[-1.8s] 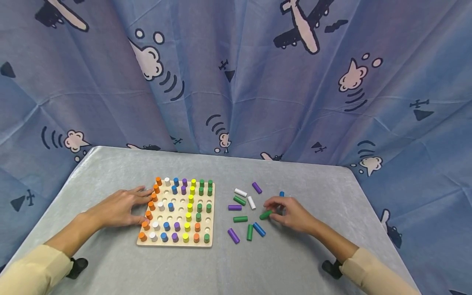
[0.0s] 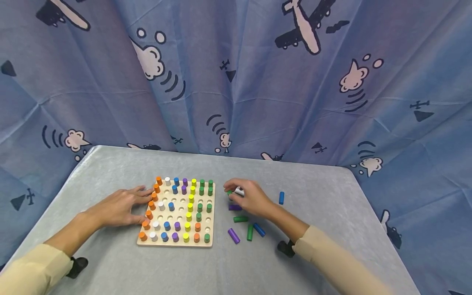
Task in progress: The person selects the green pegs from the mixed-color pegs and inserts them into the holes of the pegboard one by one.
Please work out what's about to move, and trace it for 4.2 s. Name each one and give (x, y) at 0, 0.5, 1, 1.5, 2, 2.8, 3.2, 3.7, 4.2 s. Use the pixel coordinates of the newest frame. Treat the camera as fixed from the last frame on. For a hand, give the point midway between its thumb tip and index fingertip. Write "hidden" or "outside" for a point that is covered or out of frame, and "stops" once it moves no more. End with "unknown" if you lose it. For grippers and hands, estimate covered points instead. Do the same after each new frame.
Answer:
green peg: (230, 195) (210, 192) (202, 197) stops
right hand: (234, 192) (215, 187) (207, 192) (206, 192) (205, 194) (220, 189) (243, 193) (251, 200) (250, 200)

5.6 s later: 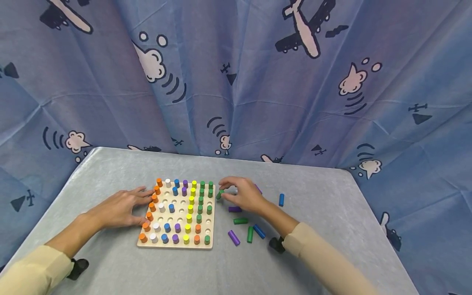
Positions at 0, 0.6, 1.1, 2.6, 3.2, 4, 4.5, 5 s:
green peg: (220, 195) (210, 198) stops
green peg: (250, 234) (250, 234) (250, 234) (250, 234) (249, 234) (243, 224) (233, 222) (219, 216)
right hand: (228, 190) (218, 193) (217, 195) (257, 226) (256, 227) (248, 221) (238, 217) (225, 210)

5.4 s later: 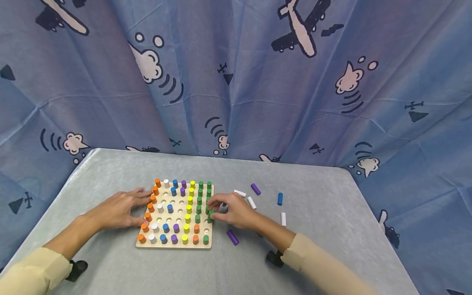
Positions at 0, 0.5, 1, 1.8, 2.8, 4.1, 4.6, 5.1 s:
green peg: (238, 220) (238, 220) (238, 220) (238, 220) (238, 218) (223, 217) (211, 223) (207, 227)
right hand: (217, 212) (213, 213) (230, 208) (251, 218) (250, 215) (231, 213) (219, 219) (215, 222)

